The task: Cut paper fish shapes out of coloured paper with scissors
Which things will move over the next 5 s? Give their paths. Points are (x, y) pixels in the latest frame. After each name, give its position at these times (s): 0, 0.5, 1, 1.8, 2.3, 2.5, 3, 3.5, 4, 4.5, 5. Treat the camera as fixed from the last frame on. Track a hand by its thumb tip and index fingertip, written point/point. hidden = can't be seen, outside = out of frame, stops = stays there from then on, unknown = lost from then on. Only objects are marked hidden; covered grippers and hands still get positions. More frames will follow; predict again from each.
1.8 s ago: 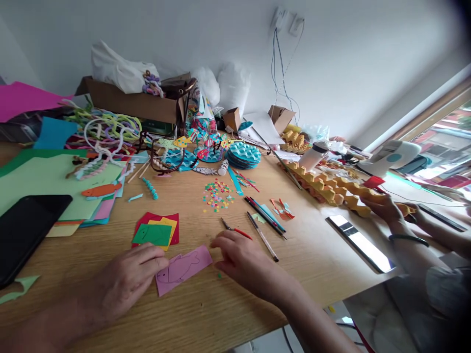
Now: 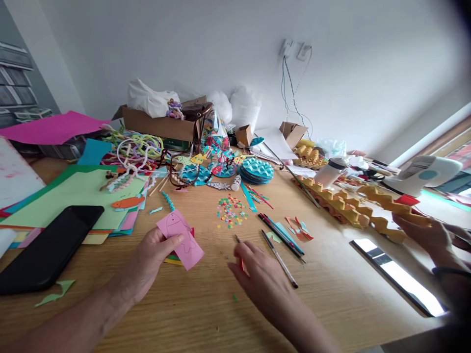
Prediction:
pink paper with fish drawing: (181, 239) (173, 243) (181, 245) (174, 244) (176, 232) (177, 230) (163, 219) (151, 212) (155, 214) (154, 215) (160, 219)
red-handled scissors: (242, 261) (248, 255) (223, 236) (214, 232) (211, 236) (210, 236) (208, 242) (195, 257) stops
left hand: (190, 234)/(189, 232) (182, 236)/(178, 233) (190, 236)/(188, 234) (185, 226)/(179, 231) (185, 229)/(185, 236) (193, 235)/(191, 244) (182, 228)/(173, 234) (174, 217)/(165, 226) (174, 218)/(168, 228) (175, 218)/(168, 228) (178, 223)/(172, 237)
right hand: (232, 264)/(233, 265) (251, 262)/(249, 260) (203, 244)/(212, 241) (198, 234)/(203, 238) (191, 249)/(200, 239) (191, 246)/(200, 238) (192, 241)/(197, 245) (184, 256)/(193, 268) (182, 248)/(193, 269) (182, 248)/(196, 269) (183, 252)/(192, 270)

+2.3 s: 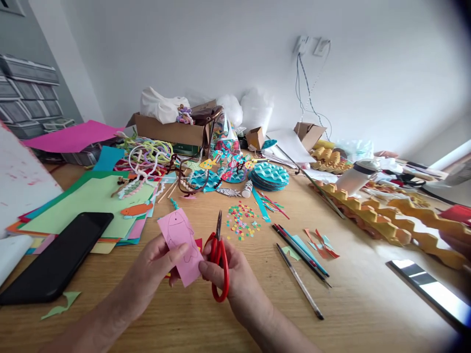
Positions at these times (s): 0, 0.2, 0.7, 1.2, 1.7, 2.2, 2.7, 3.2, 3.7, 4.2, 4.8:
pink paper with fish drawing: (182, 247) (182, 245) (168, 233) (155, 225) (159, 227) (158, 228) (164, 232) (164, 233) (164, 233) (165, 235) (165, 237)
red-handled scissors: (219, 257) (218, 256) (216, 263) (202, 279) stops
left hand: (191, 245)/(191, 251) (199, 252)/(197, 262) (187, 243)/(178, 250) (179, 231)/(169, 241) (179, 232)/(172, 243) (180, 232)/(172, 244) (184, 238)/(177, 253) (183, 238)/(175, 251) (181, 237)/(176, 251) (183, 240)/(175, 256) (181, 242)/(174, 258)
right hand: (196, 270)/(207, 257) (197, 267)/(207, 256) (198, 259)/(204, 263) (189, 275)/(199, 290) (186, 267)/(199, 291) (187, 267)/(203, 291) (188, 270)/(198, 292) (187, 269)/(200, 292) (187, 270)/(201, 294) (185, 271)/(196, 294) (184, 272)/(201, 294)

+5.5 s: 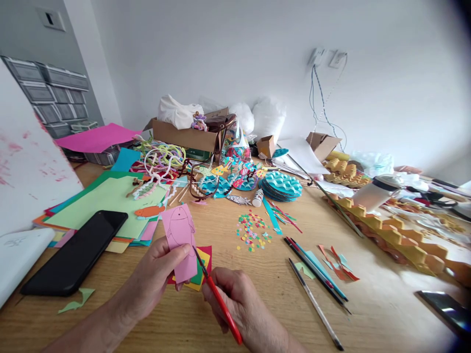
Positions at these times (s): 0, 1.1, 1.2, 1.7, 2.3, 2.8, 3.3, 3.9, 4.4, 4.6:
pink paper with fish drawing: (181, 243) (183, 246) (181, 246) (183, 248) (184, 252) (184, 253) (184, 253) (183, 254) (185, 257) (185, 258)
right hand: (201, 283)/(215, 307) (201, 287)/(215, 307) (199, 289)/(215, 308) (197, 279)/(201, 306) (198, 278)/(201, 307) (195, 279)/(200, 308) (195, 279)/(207, 306) (191, 282)/(201, 307) stops

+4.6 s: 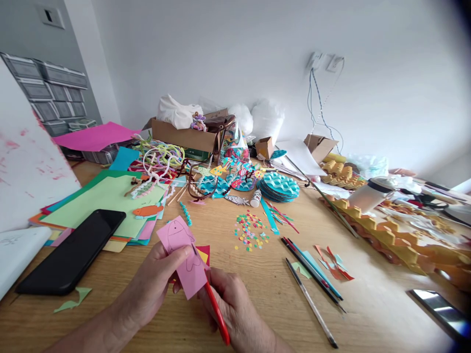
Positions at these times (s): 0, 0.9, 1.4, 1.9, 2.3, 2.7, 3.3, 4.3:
pink paper with fish drawing: (183, 257) (183, 259) (184, 260) (183, 261) (190, 261) (204, 255) (202, 259) (201, 261)
red-handled scissors: (211, 294) (211, 295) (211, 296) (213, 296) (219, 294) (222, 286) (219, 291) (217, 293)
left hand: (196, 248)/(187, 259) (196, 247)/(189, 257) (195, 247)/(187, 256) (187, 233)/(187, 233) (186, 233)/(180, 236) (194, 242)/(194, 237) (199, 248)/(190, 260) (198, 247)/(192, 262)
right hand: (189, 282)/(198, 310) (192, 282)/(200, 310) (192, 284)/(194, 308) (193, 286)/(204, 305) (199, 279)/(212, 300) (207, 267)/(205, 294) (205, 273)/(196, 299) (203, 276)/(194, 303)

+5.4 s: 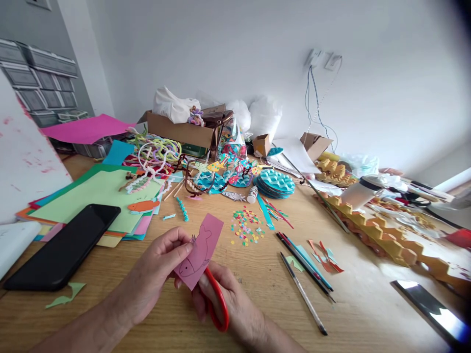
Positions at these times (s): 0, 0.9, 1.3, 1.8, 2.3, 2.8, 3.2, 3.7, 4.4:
pink paper with fish drawing: (199, 252) (197, 251) (196, 251) (198, 249) (200, 248) (198, 252) (194, 260) (194, 266) (189, 273)
left hand: (198, 243)/(191, 255) (194, 239)/(188, 252) (194, 240)/(186, 255) (194, 239)/(186, 254) (193, 240)/(186, 252) (192, 241)/(182, 252) (188, 246)/(178, 257) (188, 250)/(180, 258) (183, 257)/(177, 262)
right hand: (197, 268)/(180, 291) (201, 272)/(193, 301) (201, 272)/(194, 300) (200, 272)/(194, 299) (201, 272)/(192, 298) (200, 276)/(195, 298) (199, 282)/(206, 303) (197, 283)/(206, 308) (193, 288)/(214, 314)

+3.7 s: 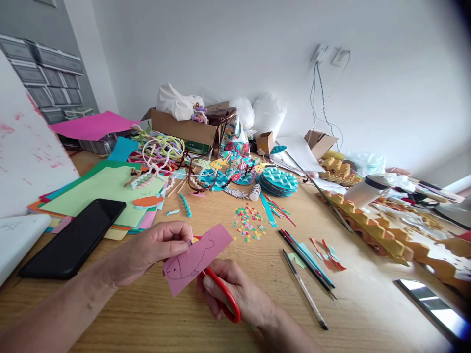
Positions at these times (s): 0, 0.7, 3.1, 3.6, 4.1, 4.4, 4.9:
pink paper with fish drawing: (198, 259) (193, 265) (181, 241) (185, 247) (190, 253) (193, 257) (197, 267)
red-handled scissors: (216, 282) (216, 287) (211, 286) (216, 282) (225, 271) (229, 250) (226, 254)
left hand: (192, 244)/(185, 251) (187, 251)/(181, 255) (191, 229)/(187, 233) unknown
right hand: (201, 275)/(210, 300) (198, 280)/(217, 305) (194, 267)/(199, 299) (200, 263)/(201, 292) (209, 258)/(211, 275) (209, 258)/(214, 246) (210, 273)/(214, 253)

